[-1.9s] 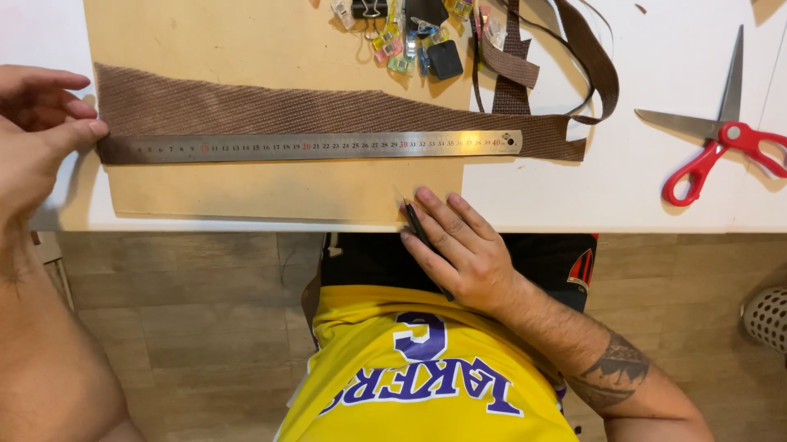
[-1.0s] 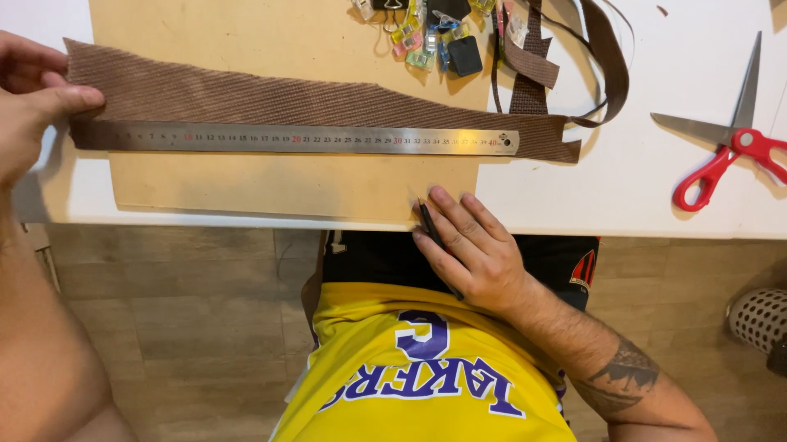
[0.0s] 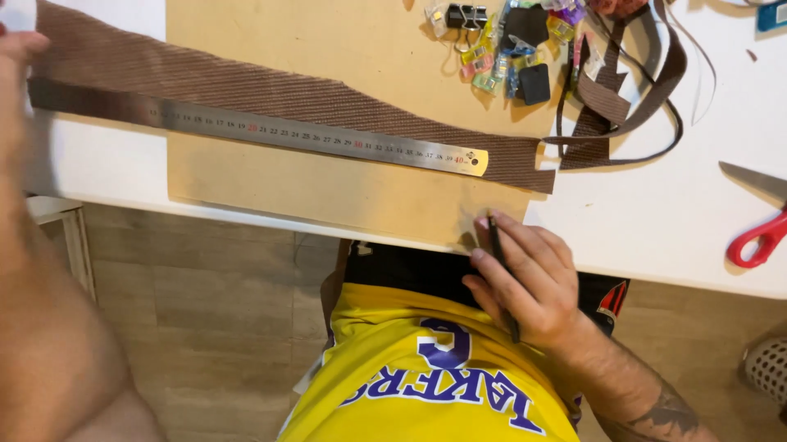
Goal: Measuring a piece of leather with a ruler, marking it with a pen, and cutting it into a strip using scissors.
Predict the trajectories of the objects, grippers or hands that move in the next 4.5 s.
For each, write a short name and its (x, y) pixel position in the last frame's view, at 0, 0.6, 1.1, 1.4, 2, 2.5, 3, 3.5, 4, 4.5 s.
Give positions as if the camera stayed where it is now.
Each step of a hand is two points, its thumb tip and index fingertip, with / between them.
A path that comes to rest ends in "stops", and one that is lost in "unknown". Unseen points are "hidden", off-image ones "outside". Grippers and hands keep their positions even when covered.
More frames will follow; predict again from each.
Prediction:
black pen: (503, 276) (501, 185) (497, 177) (499, 178) (509, 173) (509, 176) (510, 173) (540, 166) (546, 166) (524, 169)
right hand: (464, 272)/(477, 250) (468, 173)/(475, 161) (468, 163)/(472, 158) (467, 161)/(474, 161) (471, 160)/(483, 158) (474, 159)/(483, 160) (475, 157)/(484, 159) (502, 165)/(510, 150) (520, 168)/(517, 150) (481, 161)/(493, 153)

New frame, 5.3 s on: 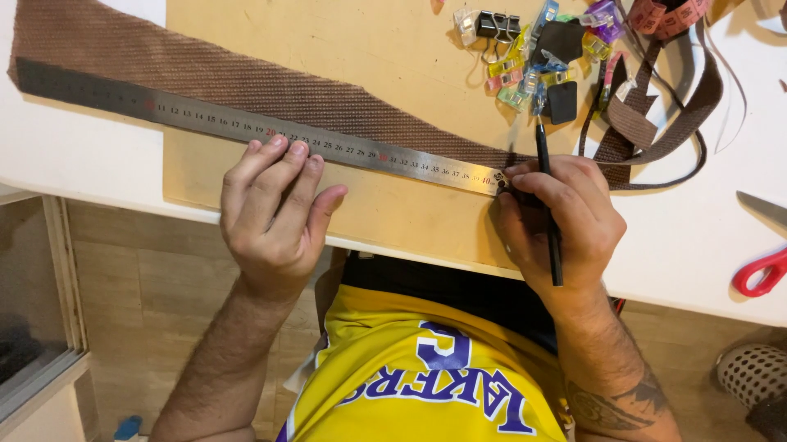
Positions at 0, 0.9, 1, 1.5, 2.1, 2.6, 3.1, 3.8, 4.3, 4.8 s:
steel ruler: (272, 131) (268, 134) (268, 134) (268, 134) (268, 134) (268, 134) (268, 134) (281, 160) outside (517, 49)
black pen: (550, 203) (623, 170) (628, 170) (591, 181) (400, 129) (379, 122) (772, 197) (604, 263) (609, 281) (624, 281)
left hand: (344, 186)/(322, 160) (361, 203)/(334, 155) (361, 203)/(334, 155) (364, 203)/(334, 155) (369, 201)/(331, 156) (362, 200)/(329, 159) (370, 199)/(334, 162) (395, 160)/(413, 160) (547, 36)/(557, 30) unknown
right hand: (504, 186)/(520, 185) (576, 157)/(574, 160) (579, 155)/(575, 159) (539, 162)/(542, 170) (350, 136)/(358, 128) (327, 127)/(336, 122) (714, 161)/(705, 161) (587, 249)/(577, 217) (591, 268)/(583, 238) (611, 265)/(601, 239)

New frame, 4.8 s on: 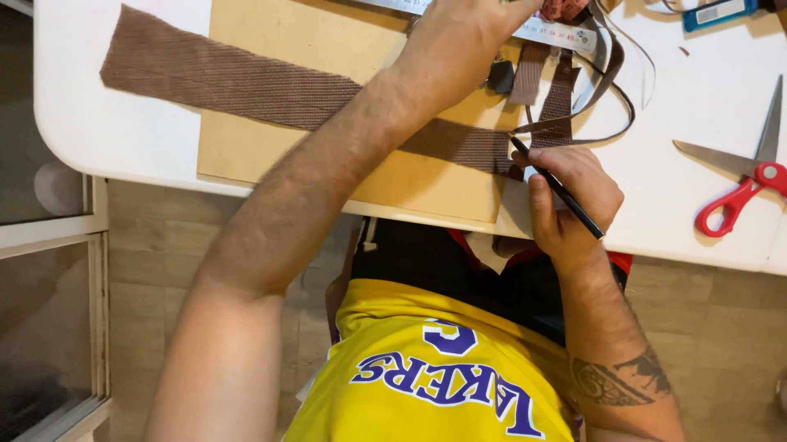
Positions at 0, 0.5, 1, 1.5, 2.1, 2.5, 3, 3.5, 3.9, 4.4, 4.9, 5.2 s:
steel ruler: (432, 12) (540, 32) stops
black pen: (556, 187) (542, 160) (529, 142) (535, 145) (538, 147) (536, 145) (536, 151) (536, 149) (536, 151) (761, 82) (730, 117) (730, 117)
red-handled scissors: (765, 172) (765, 172) (765, 172) (765, 172) (765, 172) (765, 172) (765, 172) (765, 172) (765, 172) (765, 172) (768, 184) (771, 226)
right hand: (540, 172)/(534, 157) (497, 154)/(506, 152) (489, 146)/(498, 145) (494, 147)/(502, 147) (492, 150)/(504, 152) (494, 150)/(504, 152) (490, 157)/(500, 161) (494, 152)/(502, 153) (490, 155)/(499, 159) (732, 122)/(745, 128) (723, 222)/(771, 195) (729, 266)/(776, 258)

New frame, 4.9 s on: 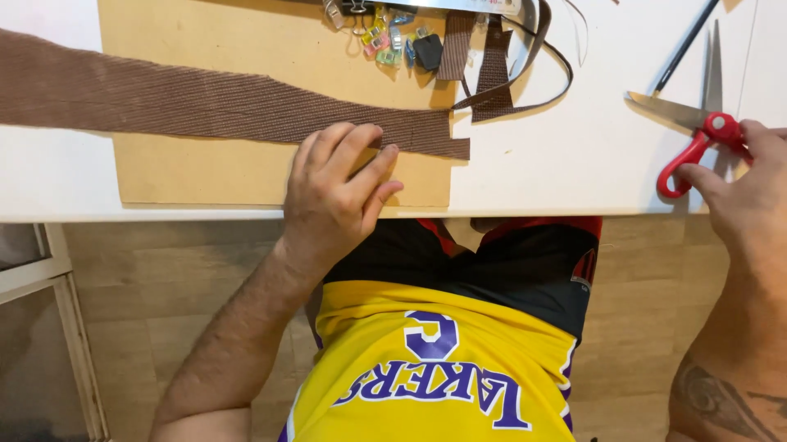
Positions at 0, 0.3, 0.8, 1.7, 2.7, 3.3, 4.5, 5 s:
brown textured leather piece: (225, 104) (226, 106) (235, 106) (247, 134) (255, 140) (256, 140) (244, 143) (243, 140)
red-handled scissors: (717, 124) (729, 171) (644, 242) (438, 177) (433, 191) (438, 198) (431, 183) (470, 151)
left hand: (403, 179)/(392, 148) (381, 147)/(380, 96) (394, 122)/(398, 99) (434, 126)/(420, 113) (437, 140)/(424, 133) (429, 141)/(424, 142) (426, 153)/(409, 171) (438, 157)/(430, 119)
right hand: (680, 168)/(722, 135) (693, 210)/(736, 196) (647, 301)/(637, 233) (424, 227)/(431, 213) (427, 229)/(428, 220) (429, 236)/(430, 232) (426, 221)/(432, 211) (449, 184)/(460, 131)

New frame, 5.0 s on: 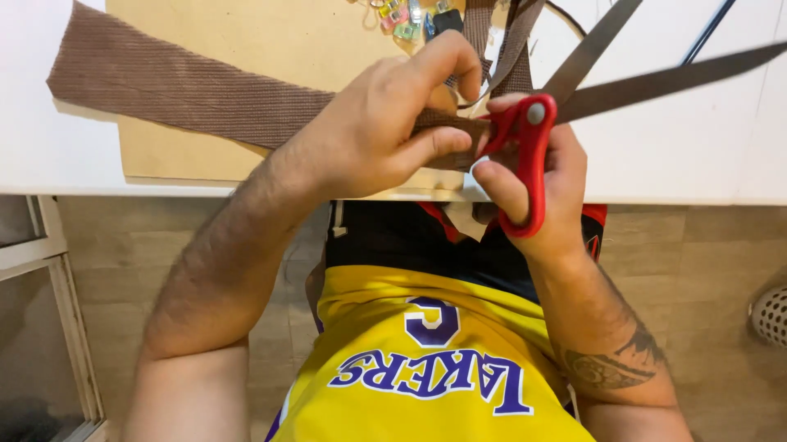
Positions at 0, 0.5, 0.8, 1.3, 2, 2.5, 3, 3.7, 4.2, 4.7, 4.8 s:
brown textured leather piece: (264, 113) (304, 142) (355, 100) (393, 101) (408, 56) (416, 73) (419, 94) (465, 146) stops
red-handled scissors: (537, 114) (540, 195) (476, 224) (463, 187) (501, 252) (484, 249) (483, 240) (484, 241) (482, 247) stops
left hand: (467, 136)/(465, 94) (434, 256)/(431, 211) (450, 191)/(482, 157) (419, 210)/(380, 142) (456, 153)/(445, 75) (462, 186)/(439, 90) (465, 195)/(444, 110) (468, 197)/(454, 114) (462, 198)/(456, 119) stops
right hand: (480, 164)/(489, 110) (471, 220)/(491, 185) (424, 252)/(444, 218) (423, 224)/(443, 188) (480, 282)/(479, 254) (473, 285)/(474, 272) (472, 279)/(481, 271) (474, 278)/(477, 266) (474, 281)/(476, 269) (473, 287)/(474, 276) (472, 288)/(473, 276)

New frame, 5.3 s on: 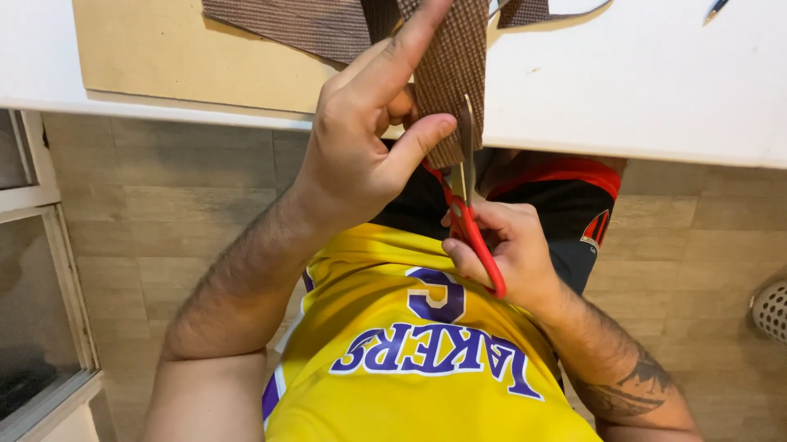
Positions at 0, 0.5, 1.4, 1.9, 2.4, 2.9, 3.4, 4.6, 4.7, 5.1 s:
brown textured leather piece: (451, 59) (460, 65) (466, 68) (458, 67) (462, 71) (459, 71) (468, 73) stops
left hand: (453, 115)/(437, 4) (452, 137)/(447, 25) (458, 142)/(453, 29) (452, 128)/(441, 25) (454, 139)/(445, 36) (450, 124)/(430, 27) (457, 145)/(444, 48) (456, 130)/(436, 34) (456, 135)/(443, 41) (453, 138)/(448, 47)
right hand: (447, 242)/(449, 231) (444, 233)/(446, 216) (451, 241)/(452, 233) (445, 238)/(446, 221) (448, 232)/(450, 223) (443, 238)/(446, 228) (452, 232)/(457, 235) (441, 237)/(459, 238) (441, 234)/(456, 231) (446, 229)/(468, 235)

